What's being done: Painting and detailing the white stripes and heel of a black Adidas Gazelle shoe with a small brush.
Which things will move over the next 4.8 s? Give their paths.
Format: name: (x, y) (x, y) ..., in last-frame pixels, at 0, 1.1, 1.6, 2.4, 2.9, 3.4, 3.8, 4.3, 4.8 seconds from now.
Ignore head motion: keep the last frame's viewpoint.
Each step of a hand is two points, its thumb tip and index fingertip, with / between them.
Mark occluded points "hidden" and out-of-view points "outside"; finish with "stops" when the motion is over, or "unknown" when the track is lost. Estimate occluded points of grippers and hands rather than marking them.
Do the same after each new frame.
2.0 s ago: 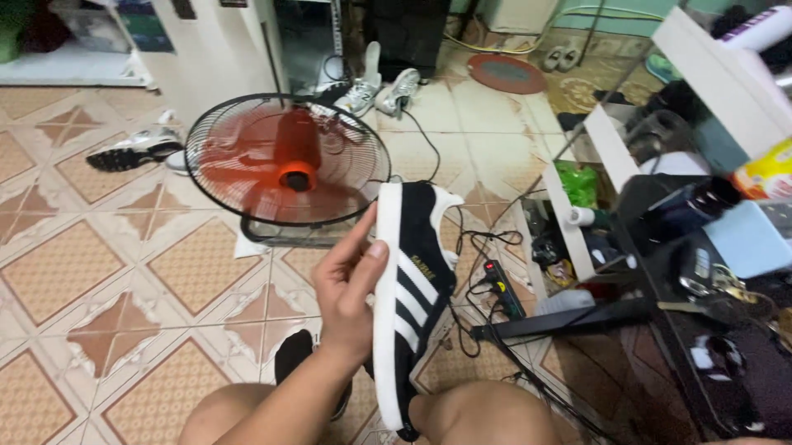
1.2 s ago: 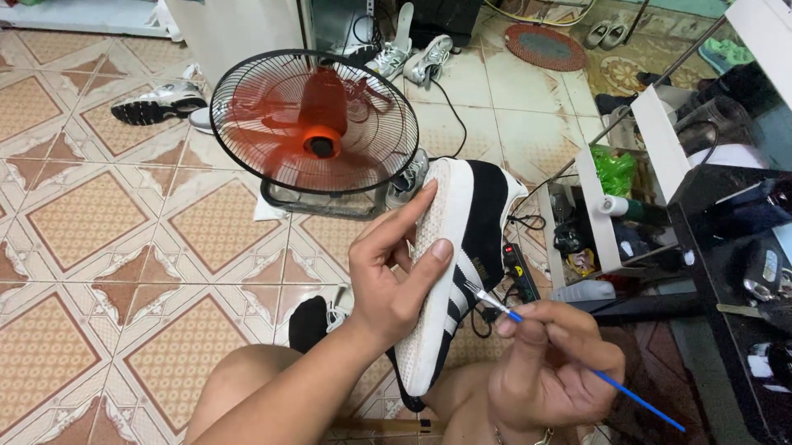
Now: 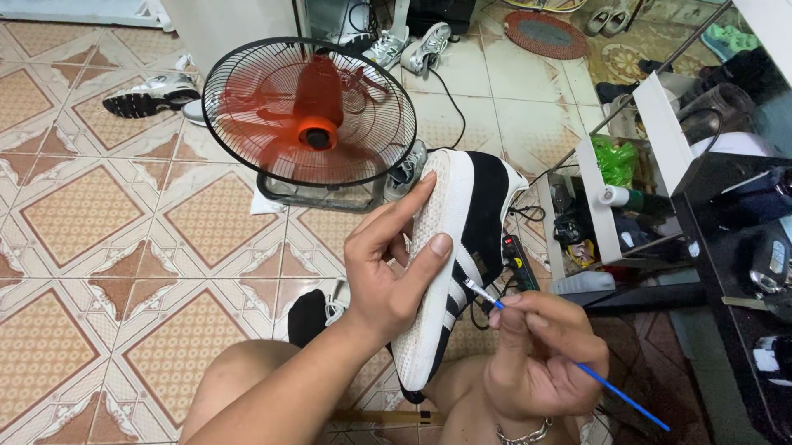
black Adidas Gazelle shoe: (455, 269) (439, 281) (447, 287) (454, 279) (454, 279) (453, 279) (453, 278) (449, 282) (447, 293)
small blue paintbrush: (563, 351) outside outside (576, 365) (569, 354) (564, 353) (566, 357) outside outside
left hand: (445, 242)/(428, 177) (422, 236)/(416, 181) (427, 239)/(422, 185) (442, 241)/(433, 186) (443, 239)/(434, 184) (444, 241)/(434, 185) (443, 239)/(434, 183) (439, 245)/(432, 190) (433, 247)/(426, 193)
right hand: (509, 304)/(540, 318) outside outside (541, 318)/(577, 352) (523, 305)/(570, 334) (515, 306)/(560, 333) (517, 309)/(561, 336) (713, 344)/(741, 382) outside

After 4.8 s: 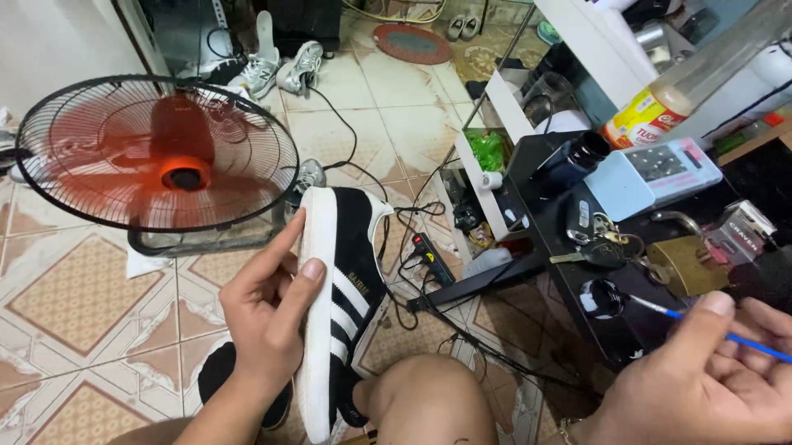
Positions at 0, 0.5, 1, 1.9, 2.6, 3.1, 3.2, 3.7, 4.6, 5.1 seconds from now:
black Adidas Gazelle shoe: (339, 309) (340, 307) (336, 298) (333, 290) (331, 291) (330, 290) (329, 290) (329, 285) (331, 317) (341, 320)
small blue paintbrush: (724, 335) (714, 326) (511, 348) (439, 343) (433, 340) (433, 345) (433, 345) (436, 347) (732, 341) (716, 324)
left hand: (316, 268)/(298, 216) (316, 267)/(299, 215) (316, 260)/(297, 212) (318, 258)/(290, 207) (316, 257)/(288, 205) (316, 259)/(284, 205) (315, 259)/(285, 205) (311, 254)/(279, 202) (295, 244)/(325, 233) (312, 255)/(339, 229)
right hand: (719, 308)/(734, 312) (715, 300)/(716, 310) (483, 352)/(498, 330) (396, 302)/(426, 318) (388, 304)/(415, 316) (389, 303)/(416, 317) (389, 303)/(416, 318) (388, 305)/(415, 319) (723, 334)/(735, 343) (718, 307)/(707, 312)

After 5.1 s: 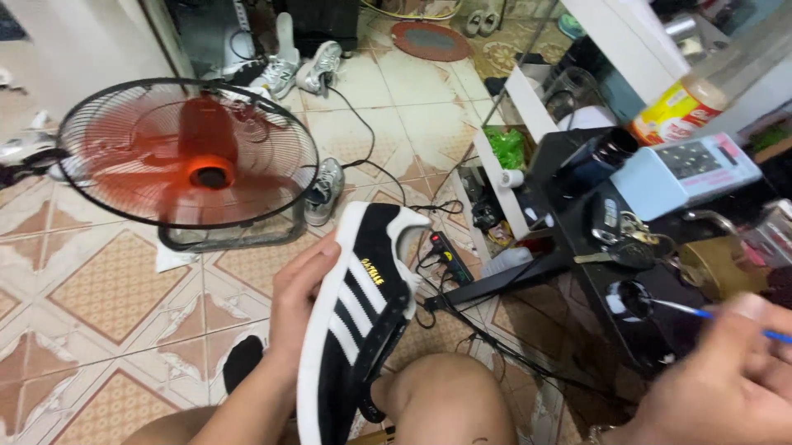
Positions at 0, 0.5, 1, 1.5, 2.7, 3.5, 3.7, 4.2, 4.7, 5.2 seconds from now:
black Adidas Gazelle shoe: (356, 315) (359, 309) (358, 297) (359, 298) (353, 308) (356, 313) (357, 310) stops
small blue paintbrush: (740, 326) (546, 351) (464, 340) (462, 339) (677, 389) (748, 341) (683, 325) (484, 340) (471, 335) (470, 336)
left hand: (330, 251)/(355, 227) (328, 249)/(340, 214) (336, 254)/(334, 209) (336, 254)/(334, 209) (324, 253)/(329, 213) (328, 251)/(337, 221) (327, 250)/(336, 219) (338, 251)/(346, 210) stops
right hand: (742, 309)/(731, 315) (498, 354)/(516, 376) (420, 307)/(455, 322) (415, 305)/(449, 318) (689, 374)/(676, 367) (738, 318)/(730, 319) (654, 317)/(624, 328) (448, 315)/(478, 329) (430, 308)/(463, 323) (424, 309)/(459, 320)

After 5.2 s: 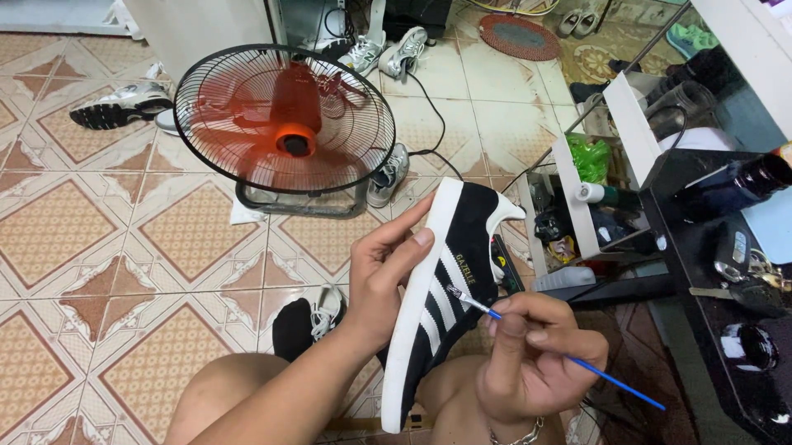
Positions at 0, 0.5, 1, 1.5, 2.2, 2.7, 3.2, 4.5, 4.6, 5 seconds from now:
black Adidas Gazelle shoe: (439, 295) (439, 294) (431, 298) (425, 297) (424, 298) (429, 289) (433, 272) stops
small blue paintbrush: (556, 349) (560, 355) outside outside outside (545, 394) (519, 377) stops
left hand: (428, 236)/(437, 196) (423, 232)/(434, 193) (415, 235)/(423, 202) (408, 232)/(423, 203) (406, 228)/(419, 198) (396, 232)/(405, 190) (395, 245)/(388, 188) stops
right hand: (508, 310)/(545, 330) (510, 313)/(546, 338) outside/(787, 404) outside outside (518, 351)/(540, 370) (494, 338)/(527, 362) (486, 328)/(516, 355) stops

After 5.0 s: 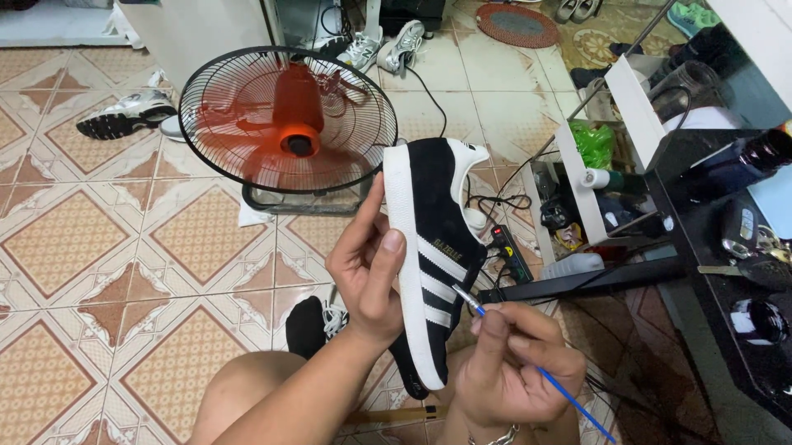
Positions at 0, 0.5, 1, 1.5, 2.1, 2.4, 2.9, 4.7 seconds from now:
black Adidas Gazelle shoe: (433, 262) (424, 268) (434, 297) (435, 293) (441, 277) (441, 277) (440, 277) (436, 287)
small blue paintbrush: (531, 361) (743, 400) outside outside (561, 344) (556, 342) (554, 347) hidden
left hand: (394, 237)/(384, 179) (385, 222)/(383, 177) (407, 230)/(440, 210) (402, 229)/(423, 201) (401, 230)/(405, 184) (402, 231)/(406, 184) (400, 231)/(404, 184) (401, 227)/(411, 191)
right hand: (494, 310)/(527, 337) (733, 381)/(719, 377) outside outside (521, 303)/(539, 317) (512, 302)/(534, 314) (504, 305)/(530, 318) unknown

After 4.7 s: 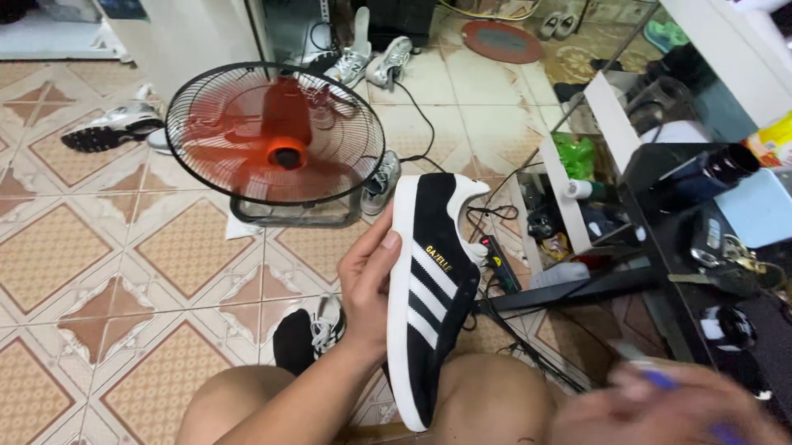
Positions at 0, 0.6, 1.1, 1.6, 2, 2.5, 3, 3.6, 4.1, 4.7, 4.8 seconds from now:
black Adidas Gazelle shoe: (429, 295) (432, 288) (430, 286) (428, 278) (420, 284) (424, 302) stops
small blue paintbrush: hidden (517, 377) (507, 379) (513, 381) (659, 414) outside outside (533, 373) (530, 377) stops
left hand: (394, 237)/(403, 201) (392, 241)/(398, 196) (389, 239)/(394, 196) (387, 242)/(384, 193) (383, 241)/(383, 195) (394, 239)/(404, 208) (396, 239)/(408, 207) (397, 239)/(408, 205) (396, 243)/(406, 206) stops

